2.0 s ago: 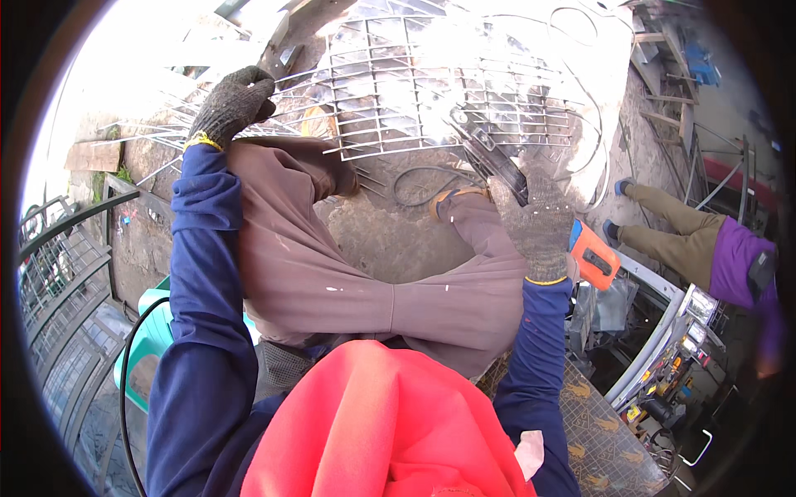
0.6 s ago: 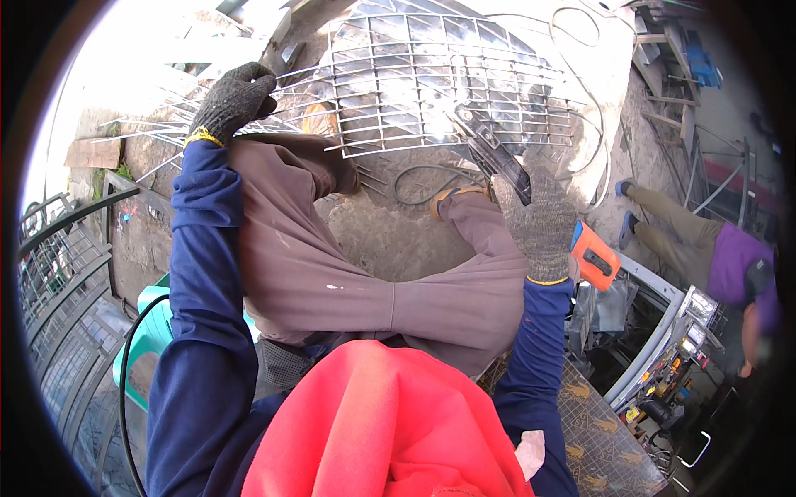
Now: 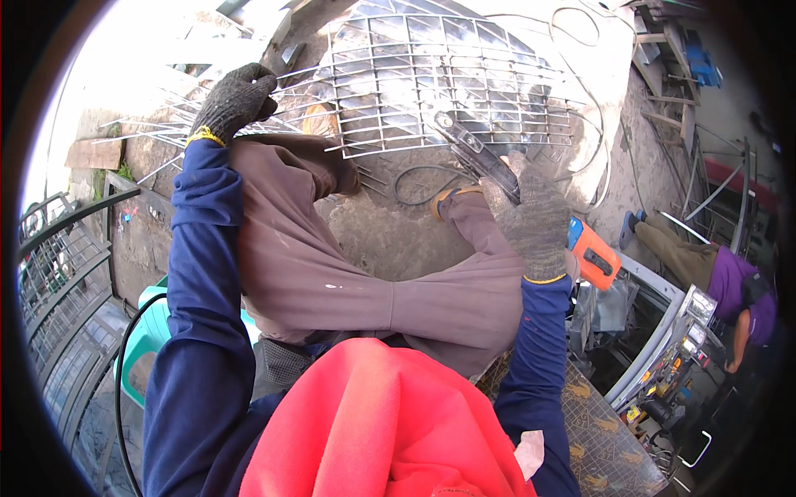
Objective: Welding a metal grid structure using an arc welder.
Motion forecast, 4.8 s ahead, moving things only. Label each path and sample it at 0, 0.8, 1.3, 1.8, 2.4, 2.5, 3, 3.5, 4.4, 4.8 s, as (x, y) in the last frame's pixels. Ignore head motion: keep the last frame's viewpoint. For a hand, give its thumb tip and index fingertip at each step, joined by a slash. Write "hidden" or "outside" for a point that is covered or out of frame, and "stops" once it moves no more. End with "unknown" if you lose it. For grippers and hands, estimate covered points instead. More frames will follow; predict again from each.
black welding electrode holder: (478, 154) (464, 149) (461, 148) (470, 143) (461, 147) (461, 147) (468, 144) (465, 144) (463, 145) (448, 153)
right hand: (489, 186)/(512, 158) (480, 184)/(503, 152) (477, 180)/(498, 150) (480, 177)/(501, 148) (477, 181)/(500, 148) (477, 180)/(500, 148) (479, 177)/(499, 148) (478, 178)/(500, 148) (478, 178)/(498, 147) (470, 185)/(486, 147)

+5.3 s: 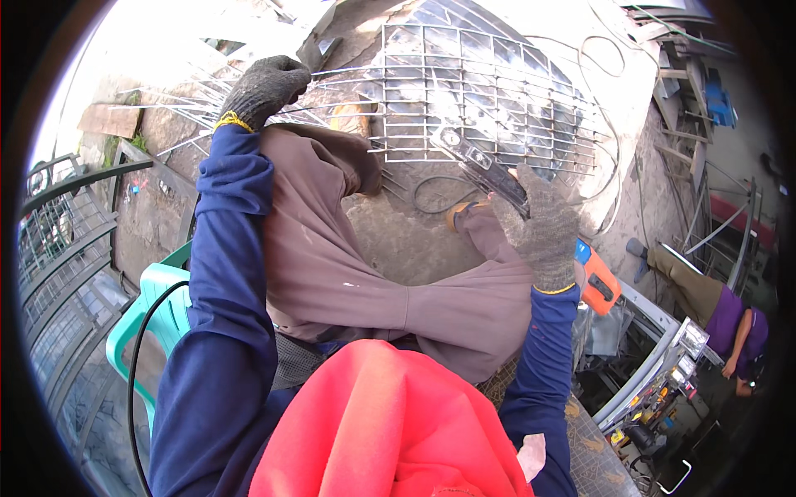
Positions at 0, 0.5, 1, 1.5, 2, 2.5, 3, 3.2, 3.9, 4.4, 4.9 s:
right hand: (498, 200)/(520, 169) (499, 201)/(521, 170) (493, 198)/(516, 166) (489, 194)/(511, 161) (488, 192)/(509, 162) (490, 192)/(512, 159) (488, 192)/(510, 160) (487, 191)/(509, 159) (491, 193)/(510, 161) (490, 192)/(510, 161) (490, 186)/(513, 155)

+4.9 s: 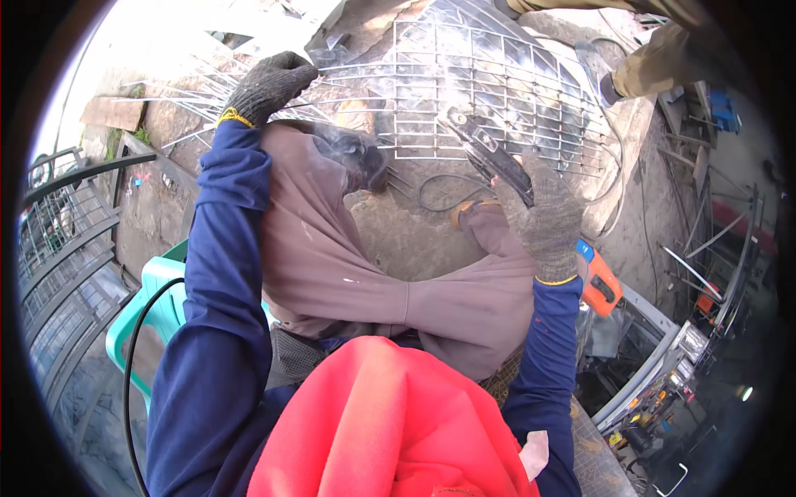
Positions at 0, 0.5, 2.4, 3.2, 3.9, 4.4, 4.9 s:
black welding electrode holder: (490, 152) (452, 150) stops
right hand: (499, 186)/(523, 156) (474, 184)/(492, 150) stops

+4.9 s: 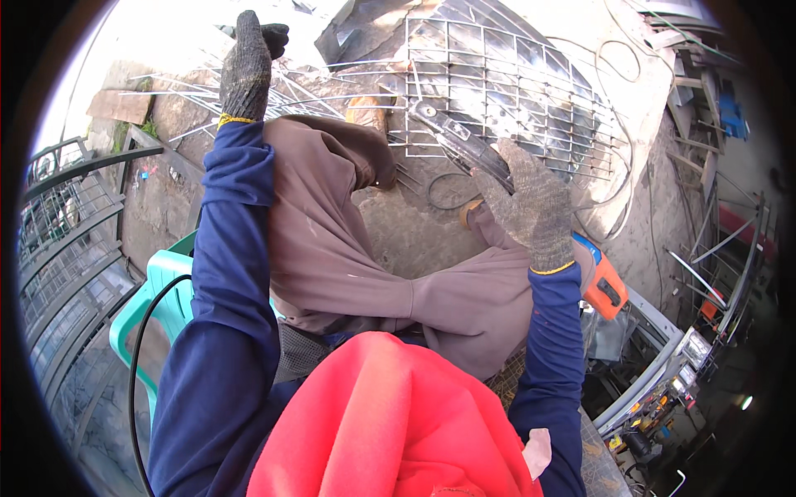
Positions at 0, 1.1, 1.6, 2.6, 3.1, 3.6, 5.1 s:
metal wire grid panel: (491, 94) (491, 94) (491, 94) (491, 94) (491, 94) (491, 94) (470, 57)
black welding electrode holder: (464, 142) (462, 139) (629, 152) (655, 205) (650, 203) (645, 225) (646, 216)
left hand: (245, 17)/(286, 29) (260, 19)/(275, 27) (283, 36)/(284, 28) (295, 43)/(285, 33) (300, 80)/(311, 47) (306, 50)/(299, 32) (219, 31)/(232, 29)
right hand: (482, 178)/(502, 146) (481, 174)/(503, 142) (609, 177)/(637, 171) (638, 223)/(651, 221) (635, 222)/(645, 218) (635, 231)/(641, 227) (632, 233)/(647, 234)

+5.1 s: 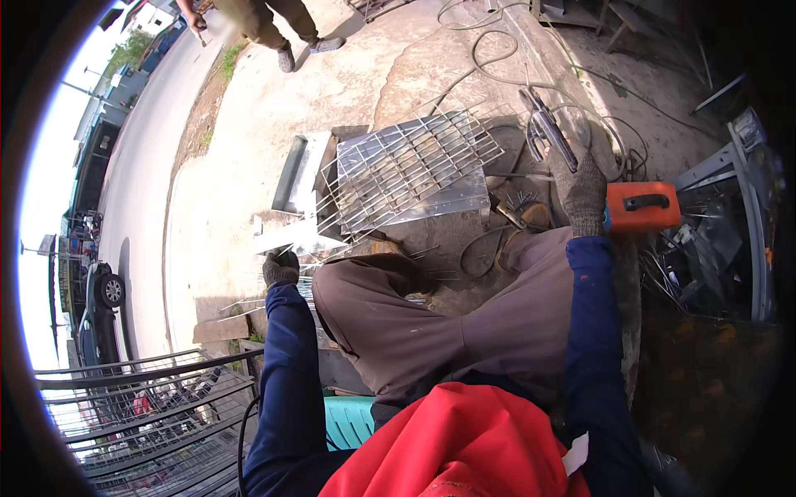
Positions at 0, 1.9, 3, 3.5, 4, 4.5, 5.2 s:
metal wire grid panel: (400, 171) hidden (439, 160) (369, 134) (410, 167) stops
black welding electrode holder: (550, 129) (571, 132) (666, 164) (705, 230) (660, 160) (619, 136) (609, 125)
right hand: (552, 152)/(575, 135) (569, 150)/(582, 141) (655, 177)/(646, 188) (693, 220)/(685, 222) (645, 177)/(646, 182) (605, 152)/(609, 163) (596, 145)/(600, 151)

